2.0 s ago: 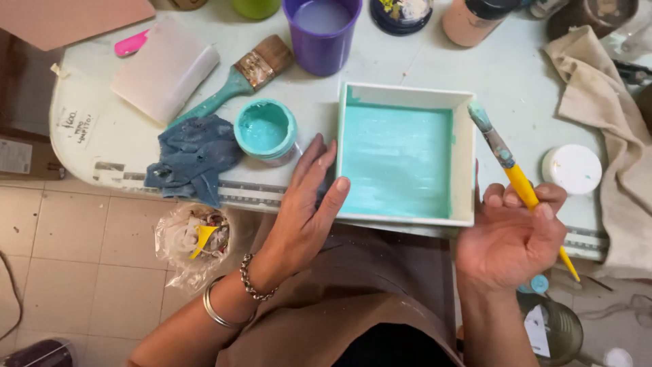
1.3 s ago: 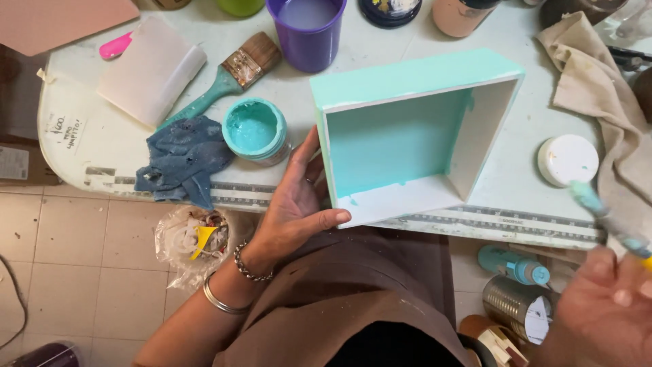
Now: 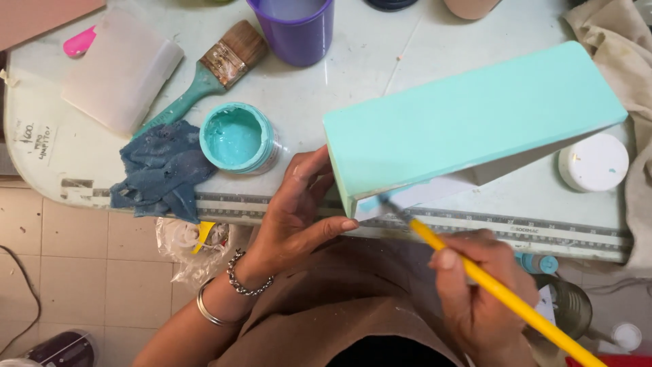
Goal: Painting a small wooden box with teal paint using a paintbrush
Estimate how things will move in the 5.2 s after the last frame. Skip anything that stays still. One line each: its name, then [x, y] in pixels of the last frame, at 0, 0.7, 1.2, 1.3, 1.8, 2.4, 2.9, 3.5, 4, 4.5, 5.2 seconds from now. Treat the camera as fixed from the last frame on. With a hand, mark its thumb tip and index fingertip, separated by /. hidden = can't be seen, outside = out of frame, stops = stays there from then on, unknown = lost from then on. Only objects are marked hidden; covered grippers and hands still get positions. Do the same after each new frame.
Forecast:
teal and white wooden box: [471, 131] [470, 118] [471, 115] [469, 115] [468, 116] [471, 115] [470, 113] [470, 114] [472, 114] [458, 119] [447, 129]
yellow-handled paintbrush: [489, 283] [502, 252] [509, 237] [510, 235] [517, 238] [530, 234] [515, 235] [520, 231] [521, 247] [505, 262] [538, 246]
left hand: [350, 224]/[329, 147] [352, 216]/[337, 144] [352, 213]/[335, 145] [351, 213]/[336, 152] [351, 213]/[333, 148] [354, 210]/[334, 140] [353, 210]/[335, 140] [353, 209]/[331, 140] [355, 210]/[339, 141] [346, 217]/[328, 136] [344, 221]/[330, 143]
right hand: [447, 253]/[447, 249] [429, 224]/[421, 214] [443, 215]/[432, 203] [440, 216]/[427, 212] [442, 216]/[431, 212] [492, 213]/[489, 225] [469, 218]/[455, 206] [465, 211]/[453, 206] [492, 234]/[483, 230] [485, 245]/[486, 250] [539, 221]/[542, 233]

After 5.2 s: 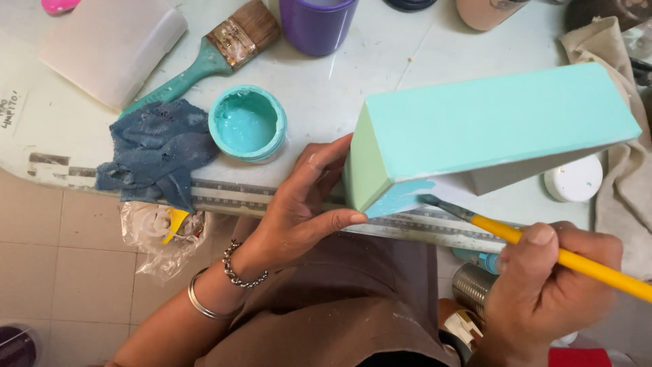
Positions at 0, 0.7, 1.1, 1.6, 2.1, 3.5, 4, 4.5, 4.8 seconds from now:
teal and white wooden box: [489, 133] [484, 133] [484, 131] [482, 134] [479, 133] [481, 141] [472, 179] stops
yellow-handled paintbrush: [545, 250] [541, 245] [510, 289] [510, 296] [523, 276] [548, 292] [455, 275] [398, 265] [369, 304]
jar of teal paint: [249, 124] [249, 124] [249, 124] [249, 124] [249, 124] [249, 124] [249, 124] [262, 175] [265, 210]
left hand: [361, 218]/[350, 137] [362, 217]/[349, 137] [363, 218]/[349, 136] [362, 219]/[350, 136] [360, 220]/[347, 140] [370, 234]/[346, 162] [306, 200]/[226, 182] [275, 196]/[186, 155] [280, 224]/[203, 200]
right hand: [550, 227]/[547, 238] [466, 194]/[470, 206] [423, 230]/[424, 220] [423, 235]/[424, 230] [450, 234]/[452, 238] [531, 259]/[533, 251] unknown

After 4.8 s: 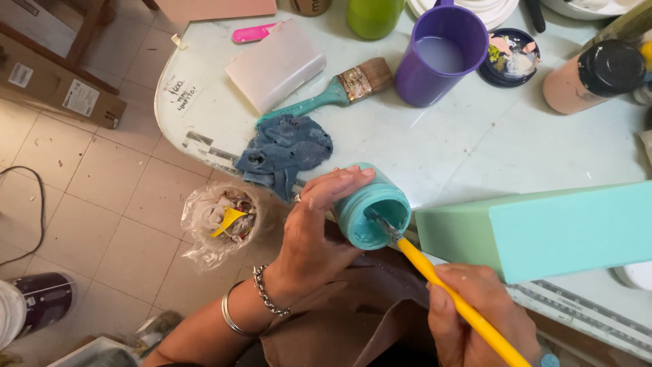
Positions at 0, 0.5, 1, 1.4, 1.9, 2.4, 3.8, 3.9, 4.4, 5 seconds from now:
teal and white wooden box: [545, 230] [545, 230] [545, 230] [561, 225] [534, 226] [528, 227] [530, 225] stops
yellow-handled paintbrush: [456, 301] [492, 324] outside outside outside outside outside [591, 363] [604, 365] [580, 345]
jar of teal paint: [372, 209] [373, 209] [373, 153] stops
left hand: [386, 221]/[352, 183] [394, 232]/[348, 176] [402, 186]/[353, 128] [499, 289]/[496, 191] [483, 307]/[462, 210] [479, 306]/[461, 209] [484, 302]/[465, 204] stops
right hand: [441, 289]/[443, 267] [516, 347]/[510, 322] outside [601, 352]/[608, 342] [578, 342]/[575, 331] [598, 328]/[593, 318] [577, 319]/[586, 319] [572, 314]/[575, 309] [577, 331]/[592, 331] [556, 289]/[565, 285]

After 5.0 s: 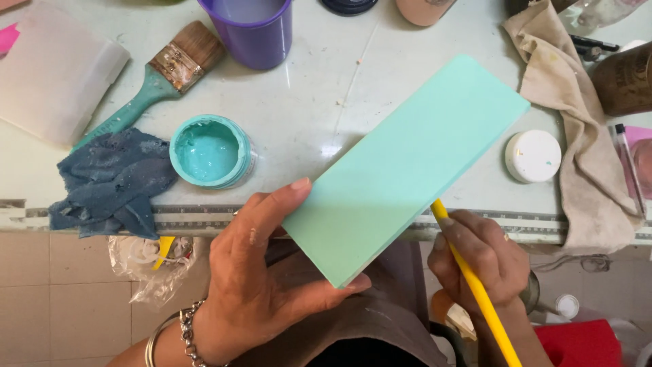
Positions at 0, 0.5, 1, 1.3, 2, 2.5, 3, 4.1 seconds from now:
yellow-handled paintbrush: [474, 282] [518, 273] [485, 302] [517, 279] [521, 287] [521, 282] [500, 300] [530, 294]
right hand: [445, 230]/[450, 225] [446, 252]/[446, 245] [444, 273]/[445, 261] [463, 232]/[466, 222] [474, 251]/[474, 242] [474, 243]/[471, 233] [464, 271]/[466, 259] [491, 260]/[503, 257]

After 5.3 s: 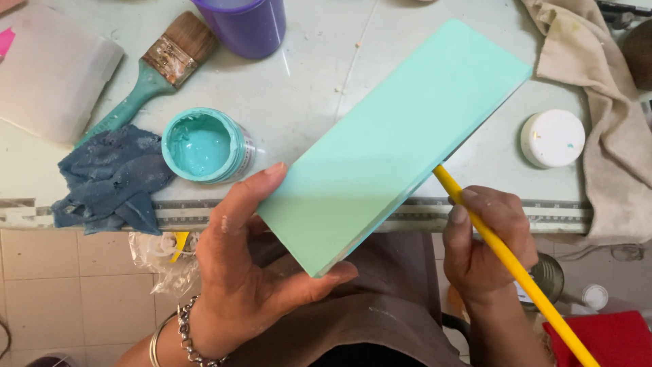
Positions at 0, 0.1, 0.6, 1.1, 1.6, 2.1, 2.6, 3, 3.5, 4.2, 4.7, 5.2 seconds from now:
teal and white wooden box: [395, 147] [395, 144] [349, 129] [353, 127] [354, 127] [373, 126] [418, 138] [416, 208] [413, 175] [389, 136] [395, 130] [393, 127]
yellow-handled paintbrush: [507, 258] [511, 262] [514, 255] [509, 260] [498, 259] [524, 262] [513, 276] [510, 285] [448, 291] [430, 244] [436, 217] [438, 227]
left hand: [344, 278]/[266, 177] [343, 277]/[265, 176] [294, 210]/[231, 129] [290, 199]/[232, 129] [298, 207]/[236, 130] [290, 251]/[220, 162] [322, 246]/[267, 181] [306, 231]/[270, 170] [290, 255]/[272, 181] [277, 237]/[264, 154] [281, 231]/[266, 151] [281, 232]/[267, 152]
right hand: [464, 210]/[474, 201] [456, 215]/[465, 206] [478, 235]/[480, 226] [444, 222]/[447, 215] [449, 223]/[453, 218] [536, 263]/[536, 276] [490, 260]/[489, 251] [468, 261]/[456, 256] [372, 248]/[371, 236] [382, 236]/[384, 236] [374, 211]/[378, 211] [373, 224]/[376, 220]

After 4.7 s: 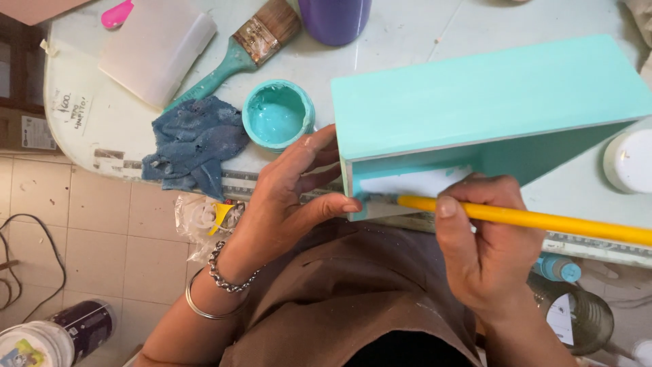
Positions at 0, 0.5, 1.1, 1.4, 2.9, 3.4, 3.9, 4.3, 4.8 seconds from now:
teal and white wooden box: [487, 120] [485, 118] [479, 116] [479, 115] [464, 130] [467, 192] [456, 193] stops
yellow-handled paintbrush: [514, 217] [515, 227] [512, 233] [513, 233] [619, 235] [523, 245] [491, 248] [414, 251] [386, 281]
jar of teal paint: [278, 115] [278, 115] [278, 115] [278, 115] [278, 115] [278, 115] [271, 115] [244, 204] [262, 238]
left hand: [355, 206]/[346, 129] [355, 206]/[346, 130] [355, 203]/[343, 125] [355, 202]/[344, 124] [357, 223]/[335, 143] [358, 259]/[331, 175] [298, 146]/[207, 83] [261, 219]/[157, 184] [274, 261]/[178, 215]
right hand: [445, 202]/[447, 204] [443, 214]/[444, 213] [435, 209]/[436, 205] [435, 213]/[438, 211] [530, 185]/[551, 188] unknown

